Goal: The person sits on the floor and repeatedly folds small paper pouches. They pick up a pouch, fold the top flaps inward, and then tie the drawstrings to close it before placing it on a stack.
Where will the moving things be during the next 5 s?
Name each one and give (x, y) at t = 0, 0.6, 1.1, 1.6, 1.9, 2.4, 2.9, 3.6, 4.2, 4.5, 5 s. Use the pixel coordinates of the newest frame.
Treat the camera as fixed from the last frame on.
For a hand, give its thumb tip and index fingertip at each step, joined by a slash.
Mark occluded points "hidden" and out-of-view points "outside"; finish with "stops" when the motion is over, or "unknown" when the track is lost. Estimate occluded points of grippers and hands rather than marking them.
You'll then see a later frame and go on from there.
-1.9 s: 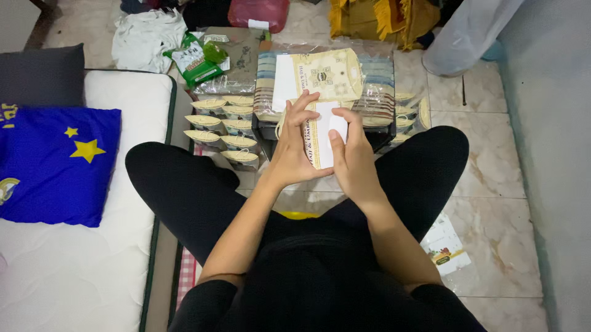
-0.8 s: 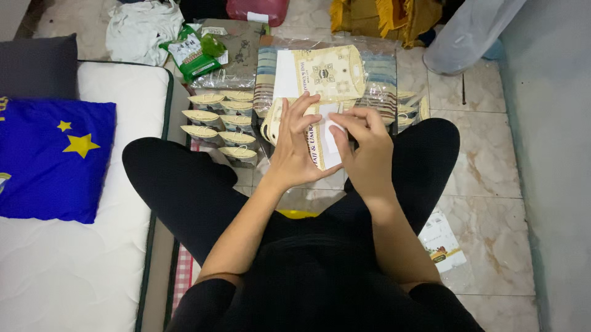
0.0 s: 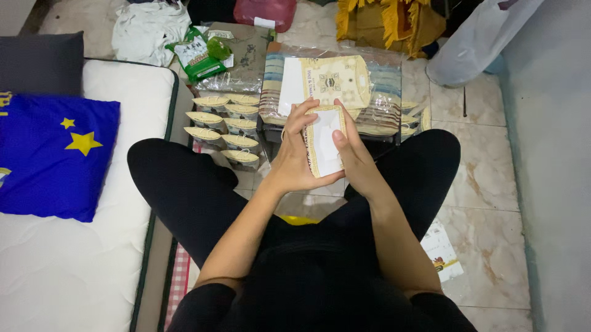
cream printed paper pouch: (324, 140) (325, 136) (310, 127) (307, 123) (309, 125) (304, 123) (319, 129) (329, 144) (305, 124) (303, 124) (326, 150)
left hand: (344, 173)/(313, 117) (342, 172)/(305, 93) (336, 148)/(279, 97) (335, 143)/(280, 97) (334, 146)/(306, 113) (330, 143)/(309, 104) (338, 168)/(305, 96) (348, 175)/(329, 116) (334, 156)/(275, 90) (330, 169)/(272, 82) (336, 195)/(322, 104)
right hand: (336, 132)/(334, 103) (350, 120)/(335, 101) (329, 143)/(339, 118) (325, 140)/(330, 120) (335, 134)/(334, 115) (321, 138)/(326, 118) (331, 139)/(330, 124) (344, 126)/(346, 102) (313, 155)/(327, 113) (331, 150)/(338, 113) (356, 126)/(348, 111)

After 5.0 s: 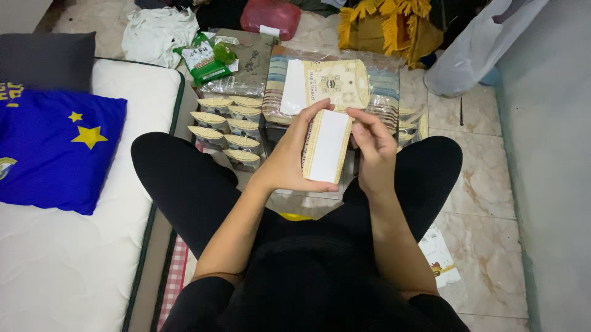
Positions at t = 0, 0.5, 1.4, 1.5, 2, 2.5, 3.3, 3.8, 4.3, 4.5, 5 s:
cream printed paper pouch: (327, 147) (330, 149) (328, 143) (326, 143) (329, 149) (334, 151) (327, 145) (329, 143) (318, 135) (317, 135) (310, 125)
left hand: (336, 190)/(324, 101) (342, 188)/(328, 106) (343, 188)/(315, 101) (344, 185)/(315, 101) (344, 191)/(327, 127) (350, 189)/(340, 144) (345, 181)/(322, 123) (345, 171)/(327, 122) (340, 177)/(296, 104) (341, 173)/(298, 106) (324, 148)/(295, 100)
right hand: (356, 125)/(349, 110) (347, 123)/(351, 107) (360, 126)/(366, 101) (353, 134)/(357, 106) (354, 138)/(356, 124) (360, 136)/(364, 136) (344, 134)/(347, 128) (346, 126)/(349, 127) (338, 141)/(343, 136) (336, 140)/(340, 137) (356, 127)/(352, 118)

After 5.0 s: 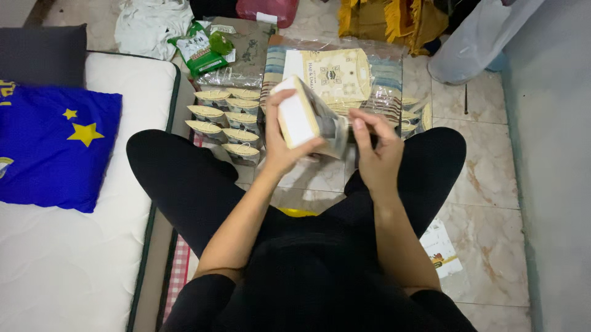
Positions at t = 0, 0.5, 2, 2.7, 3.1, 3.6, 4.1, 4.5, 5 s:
cream printed paper pouch: (308, 118) (305, 112) (333, 116) (333, 126) (338, 123) (319, 100) (326, 106) (339, 108) (332, 113)
left hand: (324, 142)/(293, 92) (242, 95)/(284, 85) (320, 123)/(310, 102) (301, 116)/(311, 115) (327, 142)/(318, 106) (319, 130)/(316, 110) (325, 131)/(303, 103) (329, 148)/(313, 102) (334, 140)/(311, 102)
right hand: (357, 120)/(352, 110) (325, 147)/(348, 120) (355, 120)/(360, 104) (361, 118)/(361, 107) (368, 114)/(372, 101) (339, 133)/(332, 121) (343, 124)/(337, 123) (369, 115)/(371, 113) (359, 121)/(370, 118)

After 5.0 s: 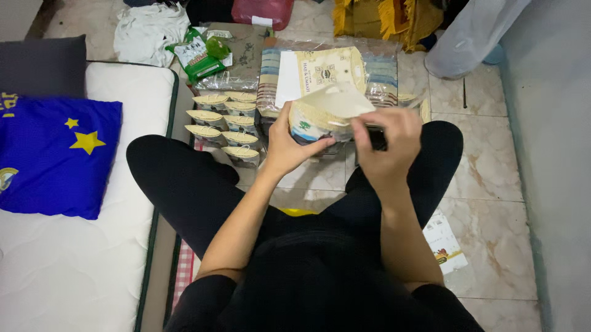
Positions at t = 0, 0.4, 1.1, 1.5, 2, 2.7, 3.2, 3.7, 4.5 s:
cream printed paper pouch: (328, 113) (324, 109) (322, 109) (331, 109) (323, 120) (327, 127) (324, 126) (325, 133) (327, 144)
left hand: (331, 140)/(308, 103) (329, 132)/(303, 98) (326, 137)/(296, 96) (319, 143)/(306, 93) (310, 117)/(302, 108) (293, 116)/(305, 113) (310, 116)/(304, 108) (322, 127)/(314, 114) (325, 134)/(319, 128)
right hand: (355, 120)/(365, 116) (337, 127)/(343, 124) (369, 118)/(395, 97) (353, 114)/(359, 94) (352, 114)/(350, 107) (358, 113)/(353, 107) (348, 118)/(361, 94) (343, 123)/(346, 115) (336, 126)/(348, 110)

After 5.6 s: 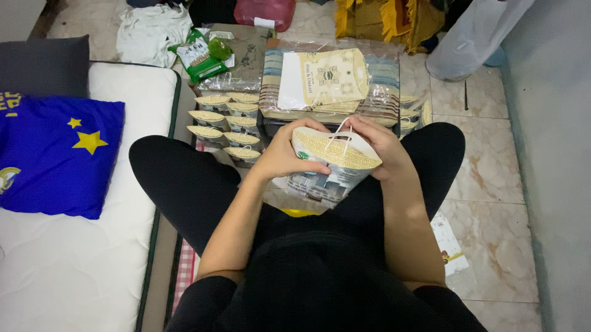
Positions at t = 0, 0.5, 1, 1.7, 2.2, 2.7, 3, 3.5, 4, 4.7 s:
cream printed paper pouch: (332, 164) (303, 149) (297, 153) (320, 135) (315, 136) (300, 134) (294, 132) (286, 127) (279, 121) (294, 117)
left hand: (326, 172)/(325, 136) (319, 155)/(312, 127) (317, 156)/(304, 138) (314, 122)/(298, 106) (312, 130)/(309, 111) (294, 122)/(292, 99) (304, 151)/(298, 106) (298, 150)/(303, 111) (255, 87)/(252, 73) (306, 85)/(304, 74)
right hand: (355, 119)/(345, 128) (349, 157)/(349, 116) (346, 158)/(346, 142) (357, 124)/(360, 105) (359, 123)/(355, 116) (327, 151)/(340, 110) (320, 151)/(330, 108) (300, 154)/(301, 101) (287, 143)/(292, 111) (279, 125)/(287, 113)

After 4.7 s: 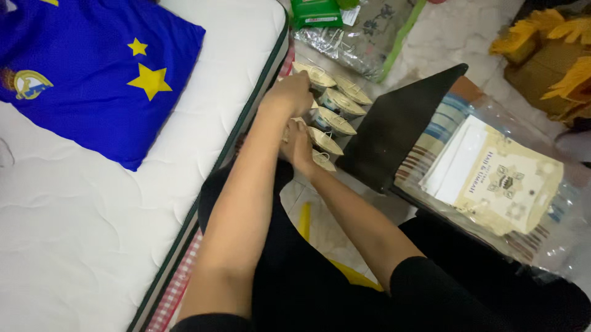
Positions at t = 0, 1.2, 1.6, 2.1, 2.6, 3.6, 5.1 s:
cream printed paper pouch: (289, 132) (279, 149) (201, 190) stops
cream printed paper pouch: (496, 176) (496, 176) (496, 176) (496, 176) (313, 94) (408, 67) (401, 141)
left hand: (303, 96)/(302, 83) (304, 110)/(300, 105) (288, 128)/(282, 122) (288, 126)/(270, 113) (295, 123)/(268, 103) (349, 158)/(296, 104) (358, 159)/(347, 126)
right hand: (277, 133)/(285, 122) (280, 151)/(276, 140) (298, 169)/(294, 160) (400, 104)/(397, 104) (338, 97)/(351, 92) (434, 88)/(440, 96) (359, 148)/(390, 97)

